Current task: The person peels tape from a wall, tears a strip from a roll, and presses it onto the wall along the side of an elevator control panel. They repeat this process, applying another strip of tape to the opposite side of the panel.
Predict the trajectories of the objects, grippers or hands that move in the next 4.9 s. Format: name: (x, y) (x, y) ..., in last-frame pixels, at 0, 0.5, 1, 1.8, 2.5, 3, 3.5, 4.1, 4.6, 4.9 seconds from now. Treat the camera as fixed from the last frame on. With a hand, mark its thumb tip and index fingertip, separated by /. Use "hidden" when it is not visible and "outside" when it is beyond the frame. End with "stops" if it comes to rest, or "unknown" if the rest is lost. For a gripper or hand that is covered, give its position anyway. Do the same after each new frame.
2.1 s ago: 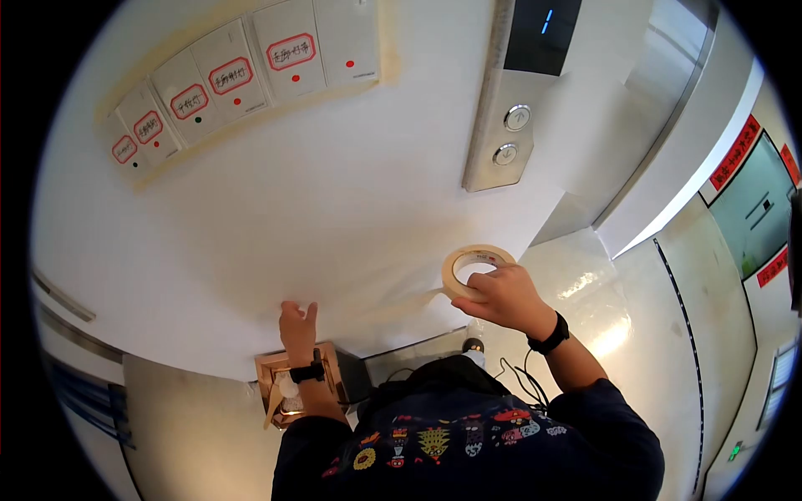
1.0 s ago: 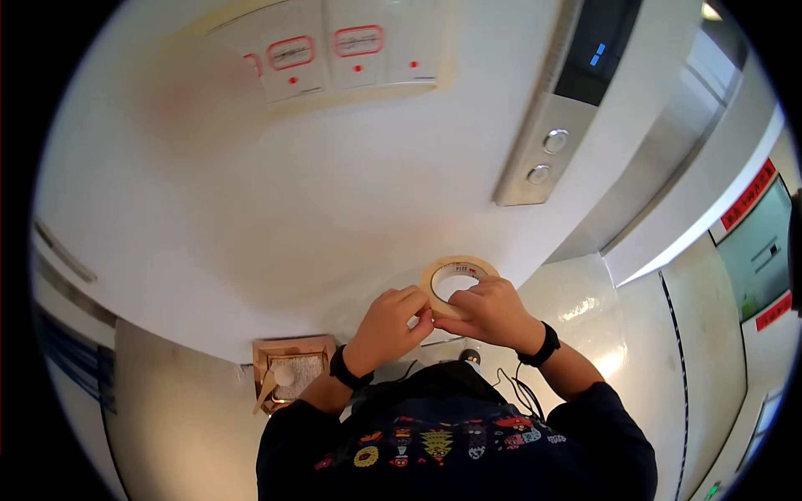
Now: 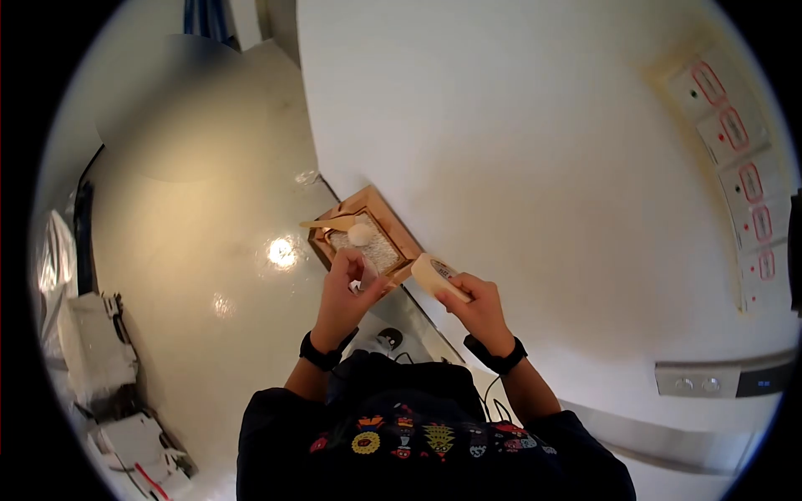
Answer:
roll of beige masking tape: (439, 278) (389, 262) (383, 272) stops
long strip of masking tape: (366, 297) (282, 279) (354, 261) (643, 432) (719, 455) (729, 447) (736, 429) stops
left hand: (381, 278)/(362, 264) (293, 287)/(278, 278) (358, 270)/(345, 252) (598, 406)/(625, 387) (632, 428)/(633, 417) (661, 427)/(661, 417) (657, 411)/(659, 404) (663, 400)/(652, 390) (666, 402)/(651, 393) (662, 406)/(648, 402)
right hand: (437, 295)/(446, 293) (381, 280)/(387, 276) (378, 256)/(376, 251) (630, 430)/(636, 430) unknown

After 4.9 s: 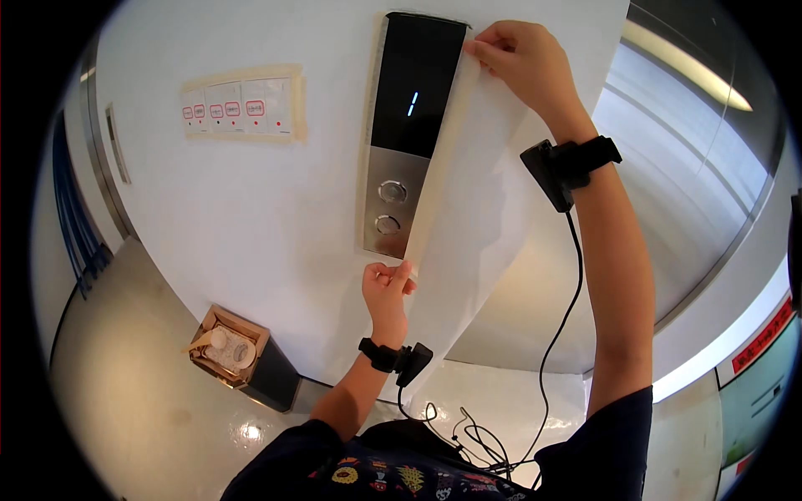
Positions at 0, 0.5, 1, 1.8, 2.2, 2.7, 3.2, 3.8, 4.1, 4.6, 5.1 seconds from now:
left hand: (406, 261)/(389, 272) (408, 266)/(391, 278) (408, 257)/(390, 270) (407, 256)/(387, 268) (409, 253)/(388, 267) (411, 254)/(388, 267) (393, 288)/(384, 294) (367, 323)/(360, 329) (357, 329)/(352, 334) stops
right hand: (469, 49)/(480, 51) (468, 46)/(479, 54) (477, 41)/(486, 50) (475, 42)/(487, 50) (472, 42)/(486, 50) (469, 42)/(489, 50) (469, 85)/(465, 81) (462, 64)/(453, 58) (420, 190)/(411, 183) (434, 95)/(469, 58) (445, 67)/(472, 42)

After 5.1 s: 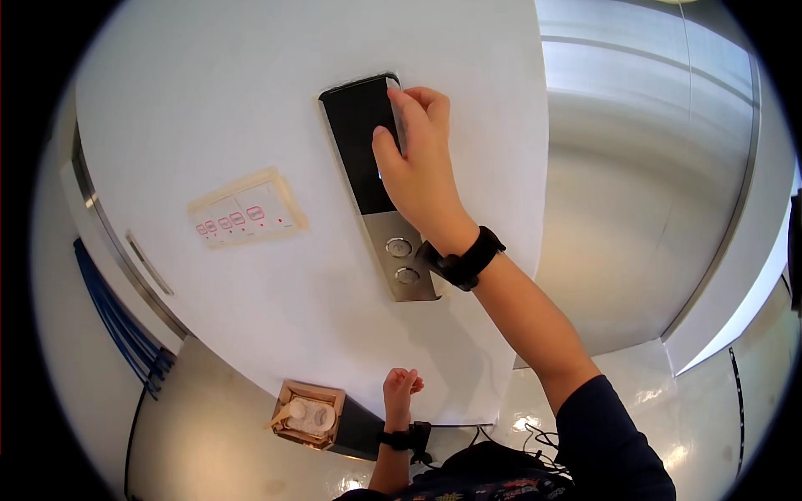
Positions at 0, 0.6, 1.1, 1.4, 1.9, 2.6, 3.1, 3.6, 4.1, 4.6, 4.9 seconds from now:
left hand: (413, 370)/(408, 377) (417, 377)/(412, 382) (414, 382)/(410, 386) (408, 382)/(404, 387) (432, 376)/(427, 381) (426, 387)/(423, 392) (324, 417)/(325, 419) (297, 464)/(301, 467) (320, 437)/(317, 437) (324, 432)/(321, 433) (316, 426)/(316, 428)
right hand: (380, 131)/(395, 93) (398, 191)/(412, 145) (399, 198)/(417, 155) (400, 149)/(414, 112) (422, 239)/(430, 199) (436, 312)/(445, 278) (431, 333)/(445, 298) (418, 324)/(436, 297) (362, 408)/(357, 403) (328, 418)/(320, 415) (325, 414)/(322, 413)

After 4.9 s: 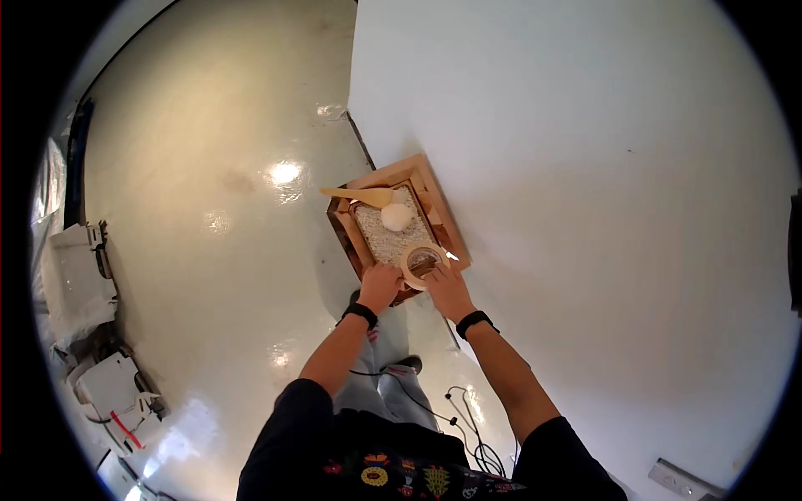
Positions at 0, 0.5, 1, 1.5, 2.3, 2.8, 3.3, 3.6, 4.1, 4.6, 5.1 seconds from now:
roll of beige masking tape: (425, 266) (459, 326) (491, 345) (513, 362) (533, 360) (530, 371) (473, 355) (436, 321) (416, 264) (412, 273) (412, 273)
short strip of masking tape: hidden hidden (452, 365) (446, 373) (455, 421) (464, 421) (411, 392) (359, 357) (290, 307) (454, 346) (549, 483)
left hand: (401, 280)/(397, 279) (429, 322)/(417, 327) (435, 382)/(405, 385) (378, 371)/(362, 371) (470, 400)/(456, 378) (478, 411)/(472, 405) (428, 386)/(420, 387) (366, 337)/(364, 345) (300, 314)/(292, 290) (430, 356)/(448, 334) (532, 483)/(565, 479)
right hand: (433, 288)/(429, 280) (460, 349)/(468, 338) (475, 363)/(475, 365) (499, 387)/(502, 372) (485, 411)/(511, 396) (479, 417)/(510, 404) (435, 399)/(457, 388) (415, 357)/(431, 344) (398, 282)/(409, 280) (459, 352)/(464, 334) (551, 485)/(566, 474)

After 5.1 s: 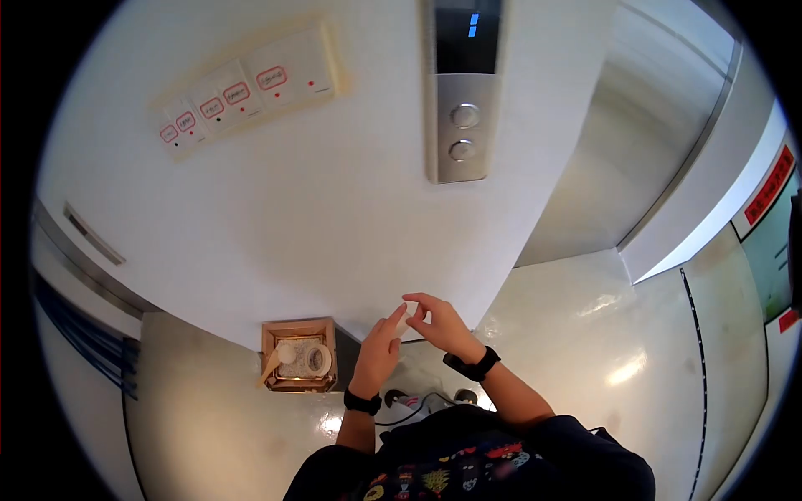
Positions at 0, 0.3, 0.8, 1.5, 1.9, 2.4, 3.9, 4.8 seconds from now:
short strip of masking tape: (405, 322) (446, 330) (486, 292) (464, 198) (458, 186) stops
left hand: (397, 339)/(401, 306) (437, 345)/(446, 305) (470, 306)/(467, 279) (433, 199)/(430, 195) (429, 186)/(423, 183) (427, 186)/(420, 187) (432, 204)/(429, 191) (430, 211)/(424, 186)
right hand: (408, 321)/(404, 303) (461, 323)/(455, 319) (516, 283)/(513, 275) (498, 190)/(496, 192) (493, 179)/(493, 183) (491, 176)/(491, 180) (491, 192)/(484, 176) (485, 207)/(482, 177)

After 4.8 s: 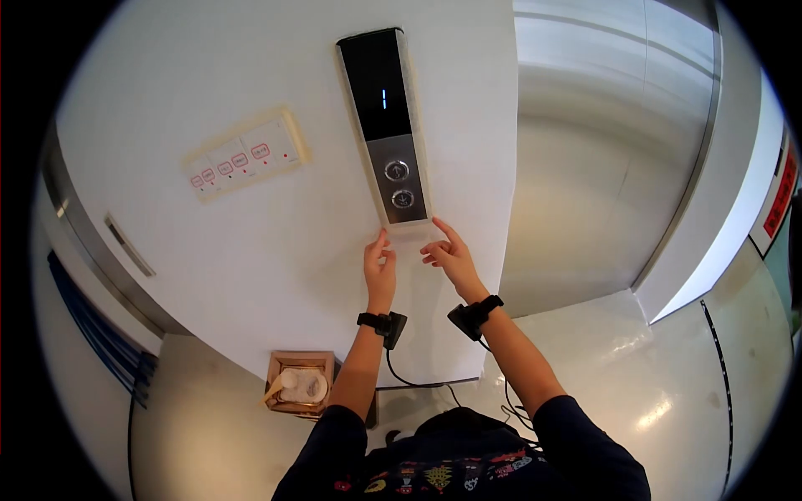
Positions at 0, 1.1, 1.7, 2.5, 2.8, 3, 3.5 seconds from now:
left hand: (390, 252)/(384, 231) (392, 231)/(399, 232) (390, 226)/(392, 236) (375, 231)/(363, 238) (352, 242)/(348, 252) (321, 290)/(322, 296) (284, 388)/(287, 391)
right hand: (431, 246)/(433, 221) (423, 233)/(417, 229) (429, 220)/(421, 232) (443, 260)/(442, 258) (450, 279)/(449, 280) (424, 272)/(424, 261) (380, 260)/(383, 226)

